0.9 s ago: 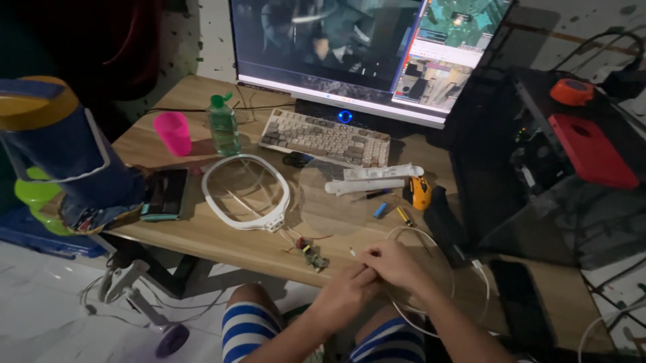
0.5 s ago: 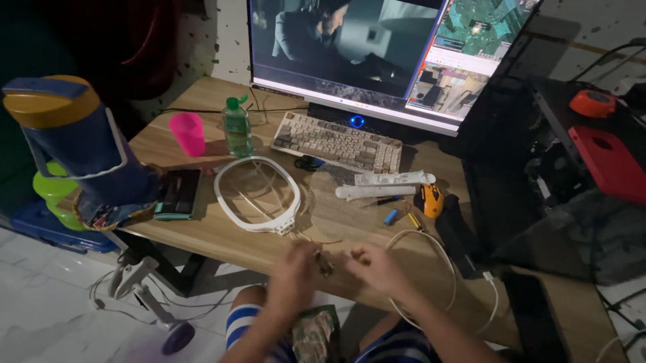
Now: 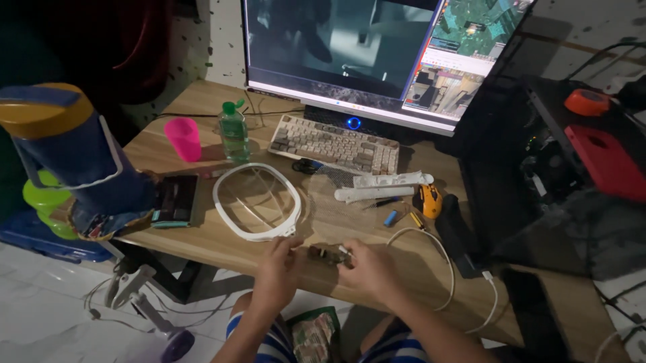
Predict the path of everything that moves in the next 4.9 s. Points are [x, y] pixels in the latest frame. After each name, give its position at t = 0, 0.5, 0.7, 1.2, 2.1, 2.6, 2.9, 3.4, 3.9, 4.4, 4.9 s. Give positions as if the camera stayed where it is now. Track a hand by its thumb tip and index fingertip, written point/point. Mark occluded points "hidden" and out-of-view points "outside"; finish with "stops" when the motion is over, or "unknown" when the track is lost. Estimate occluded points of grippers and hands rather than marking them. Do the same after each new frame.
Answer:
small green circuit board: [329, 254] [333, 234] [332, 235] [317, 226] [316, 227] [317, 228] [317, 227] [323, 234] stops
white USB cable: [448, 262] [449, 240] [449, 235] [441, 227] [436, 220] [440, 222] [443, 225] [438, 227] [405, 227] stops
left hand: [301, 254]/[301, 240] [329, 240]/[337, 227] [330, 238]/[333, 233] [317, 221]/[317, 218] [313, 223]/[315, 216] [314, 224]/[317, 216] [303, 226]/[318, 213] [302, 212]/[306, 204] [266, 213]/[268, 203] [261, 212]/[262, 202] [258, 213]/[263, 203]
right hand: [340, 267]/[346, 248] [343, 243]/[341, 225] [342, 243]/[340, 224] [335, 239]/[336, 234] [332, 235]/[331, 235] [333, 236]/[332, 233] [333, 235]/[333, 232] [336, 248]/[339, 248] [365, 230]/[368, 231] [372, 210]/[373, 214] [371, 194]/[371, 196]

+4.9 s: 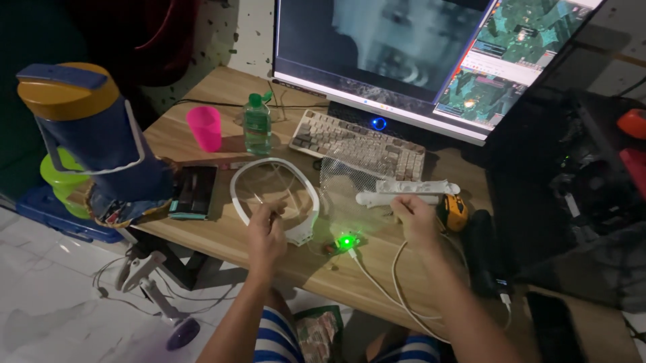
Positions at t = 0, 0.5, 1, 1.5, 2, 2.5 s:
left hand: [276, 216]/[281, 205] [278, 217]/[283, 207] [276, 216]/[281, 206] [285, 217]/[285, 204] [301, 232]/[295, 215] [295, 228]/[292, 214]
right hand: [393, 204]/[392, 205] [389, 194]/[388, 197] [389, 192]/[390, 205] [370, 226]/[377, 230] [437, 219]/[438, 217] [435, 229]/[440, 227]

